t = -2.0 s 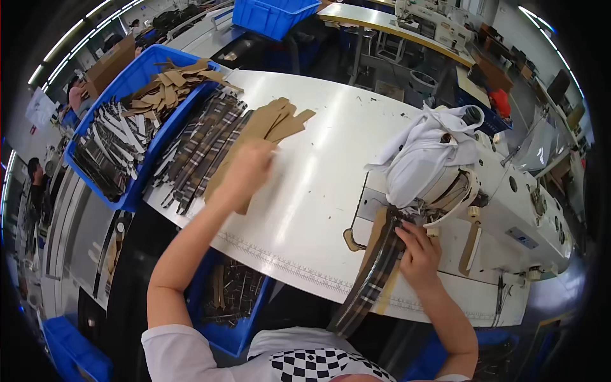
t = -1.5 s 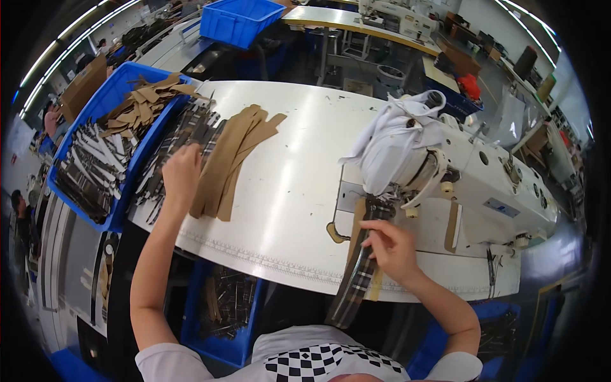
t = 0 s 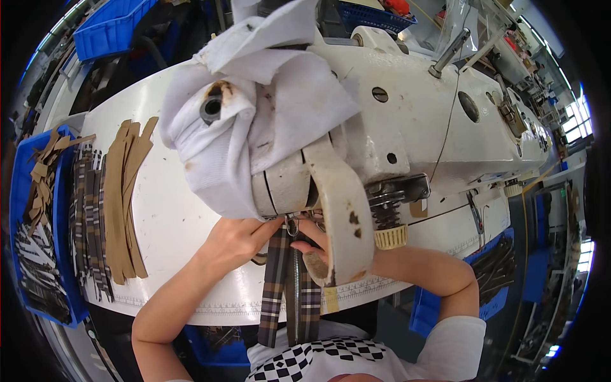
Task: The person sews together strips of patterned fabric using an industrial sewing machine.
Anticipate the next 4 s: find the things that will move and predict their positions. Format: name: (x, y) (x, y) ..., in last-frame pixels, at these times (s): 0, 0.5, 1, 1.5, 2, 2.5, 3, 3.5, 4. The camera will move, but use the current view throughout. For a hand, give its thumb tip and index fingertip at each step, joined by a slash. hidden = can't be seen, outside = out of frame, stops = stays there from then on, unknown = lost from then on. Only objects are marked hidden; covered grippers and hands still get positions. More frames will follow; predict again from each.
zipper with plaid and tan fabric edging: (305, 285) (306, 284) (308, 278) (311, 277) (309, 276) (309, 264) (308, 269) (313, 258) (312, 258)
plaid fabric strip: (273, 286) (271, 286) (269, 283) (280, 283) (280, 281) (283, 273) (274, 282) (274, 282) (288, 282)
left hand: (262, 235)/(278, 219) (264, 232)/(280, 211) (269, 224)/(281, 202) (272, 232)/(284, 218) (271, 233)/(284, 218) (287, 241)/(293, 232) (289, 313)/(295, 319) (300, 304)/(321, 305) (293, 328)/(301, 321)
right hand: (300, 246)/(302, 227) (300, 242)/(297, 222) (303, 242)/(300, 219) (306, 239)/(304, 223) (305, 237)/(301, 221) (359, 176)/(356, 164) (321, 323)/(318, 322) stops

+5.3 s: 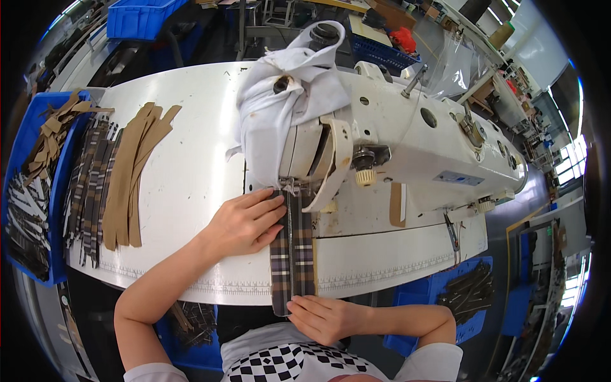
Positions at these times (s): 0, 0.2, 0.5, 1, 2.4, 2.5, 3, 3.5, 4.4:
zipper with plaid and tan fabric edging: (301, 248) (301, 244) (300, 221) (297, 211) (290, 197) (289, 197) hidden hidden (125, 208)
plaid fabric strip: (280, 250) (279, 243) (280, 227) (280, 223) (282, 195) hidden hidden hidden hidden
left hand: (276, 226)/(282, 211) (275, 226)/(279, 211) (275, 223)/(280, 209) (275, 222)/(278, 207) (267, 209)/(277, 200) (265, 209)/(276, 201) (256, 186)/(267, 176) (283, 114)/(280, 97) (113, 167)/(132, 171)
right hand: (301, 320)/(298, 313) (301, 310)/(298, 301) (298, 291)/(295, 283) (299, 259)/(297, 253) (303, 212)/(294, 203) (304, 213)/(295, 201) (320, 218)/(307, 206) (331, 216)/(316, 214) (329, 194)/(326, 197)

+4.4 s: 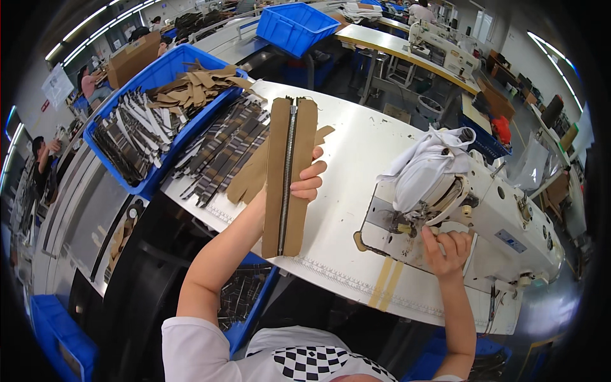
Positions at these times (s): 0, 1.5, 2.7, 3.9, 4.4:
tan fabric strip: hidden (321, 162) (370, 278) (376, 267) (376, 267)
dark metal zipper: hidden hidden hidden (468, 355) (405, 281)
left hand: (294, 143)/(312, 154) (298, 199)/(304, 188) (369, 233)/(381, 225) (444, 316)/(448, 318) (387, 296)/(396, 303)
right hand: (427, 232)/(428, 230) (429, 235)/(440, 227) (371, 255)/(385, 240) (480, 352)/(486, 354) (420, 260)/(430, 252)

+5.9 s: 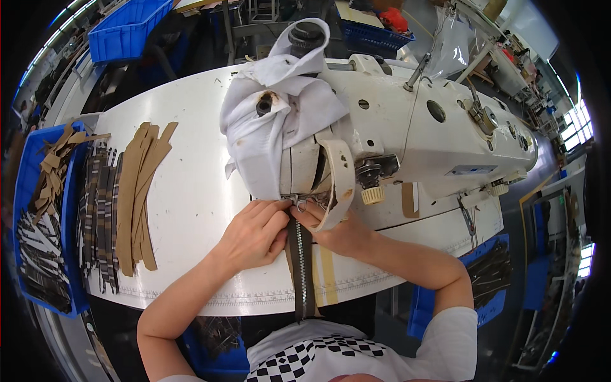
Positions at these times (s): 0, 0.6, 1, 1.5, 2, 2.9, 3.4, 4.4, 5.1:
tan fabric strip: (289, 260) (289, 261) (284, 247) (284, 247) (284, 247) hidden hidden (316, 304) (295, 260)
dark metal zipper: (302, 263) (302, 255) (310, 248) (301, 251) (301, 251) (302, 267) (302, 265) (303, 259) (300, 267)
plaid fabric strip: hidden hidden hidden hidden (275, 298) (281, 273) (282, 272) (285, 264) (274, 279)
left hand: (281, 233)/(284, 220) (287, 225)/(288, 212) (197, 193)/(195, 181) (79, 202)/(73, 200) (256, 246)/(267, 228) (273, 229)/(287, 210) (274, 225)/(287, 207) (286, 229)/(297, 214) (300, 310)/(296, 311)
right hand: (307, 222)/(298, 210) (306, 183)/(317, 178) (318, 183)/(326, 177) (359, 198)/(364, 182) (270, 265)/(280, 274) (300, 247)/(303, 223) (300, 247)/(301, 216) (358, 178)/(354, 169) (319, 315)/(311, 308)

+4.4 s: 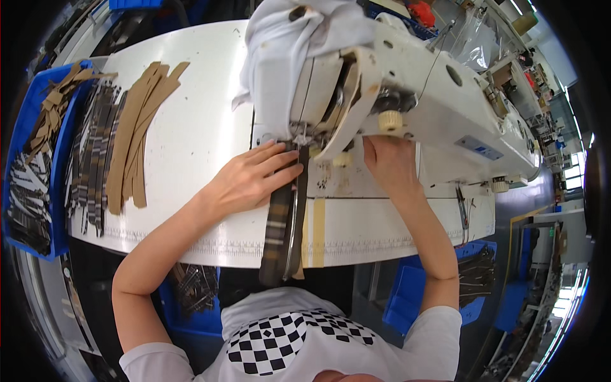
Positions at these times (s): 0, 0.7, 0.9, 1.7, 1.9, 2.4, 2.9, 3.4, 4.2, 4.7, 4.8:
tan fabric strip: (302, 267) (286, 219) (288, 225) (287, 224) hidden hidden hidden hidden hidden hidden hidden
dark metal zipper: (297, 215) (293, 222) (300, 223) (301, 219) (301, 226) (304, 215) (302, 219) (303, 201) (303, 174) (295, 171) (290, 170)
plaid fabric strip: (278, 218) (265, 230) (265, 230) (265, 230) (282, 228) (287, 214) (285, 221) (287, 205) (287, 184) (289, 170) (289, 168)
left hand: (283, 184)/(297, 170) (283, 273)/(279, 275) (293, 269)/(309, 275) (263, 301)/(276, 291) (274, 287)/(284, 272) (278, 285)/(286, 277) (286, 188)/(289, 175) (286, 189)/(290, 173) (284, 183)/(289, 170) (282, 180)/(283, 173) (276, 177)/(277, 170)
right hand: (364, 146)/(361, 136) (303, 280)/(296, 271) (317, 283)/(306, 279) (310, 287)/(303, 281) (308, 292)/(304, 283) (308, 287)/(305, 281) (304, 289)/(304, 283) (304, 278)/(300, 267) (306, 224)/(300, 212) (309, 186)/(303, 180) (303, 180)/(299, 175)

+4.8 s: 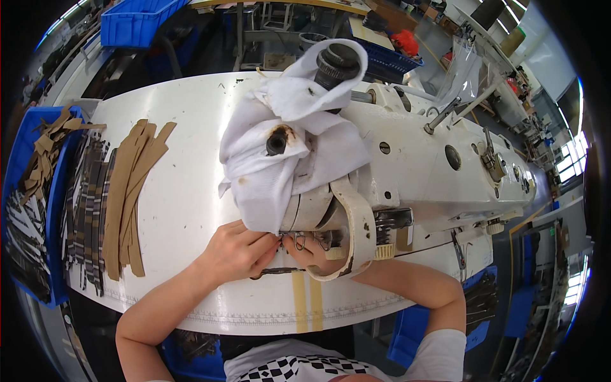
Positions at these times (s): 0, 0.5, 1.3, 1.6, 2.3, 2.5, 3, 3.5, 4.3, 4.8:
dark metal zipper: (284, 242) (294, 226) hidden hidden (278, 306) (291, 315) (321, 291) (319, 289) (293, 288) (290, 289)
plaid fabric strip: (284, 236) (285, 222) hidden hidden (285, 273) (304, 306) (333, 287) (330, 286) (306, 288) (304, 289)
tan fabric strip: hidden hidden hidden hidden hidden hidden (137, 223) (241, 288) (281, 289) (279, 290)
left hand: (271, 244)/(272, 238) (272, 241)/(281, 235) (268, 238)/(275, 224) (258, 174)/(262, 157) (231, 265)/(248, 255) (269, 290)/(286, 290) (132, 204)/(131, 201) (223, 247)/(225, 218) (278, 259)/(280, 238) (274, 261)/(274, 247)
right hand: (299, 246)/(294, 241) (316, 234)/(308, 223) (310, 229)/(304, 215) (327, 242)/(310, 232) (281, 267)/(272, 231) (295, 283)/(278, 275) (324, 266)/(317, 254) (320, 270)/(312, 249) (308, 263)/(292, 243) (312, 258)/(298, 241)

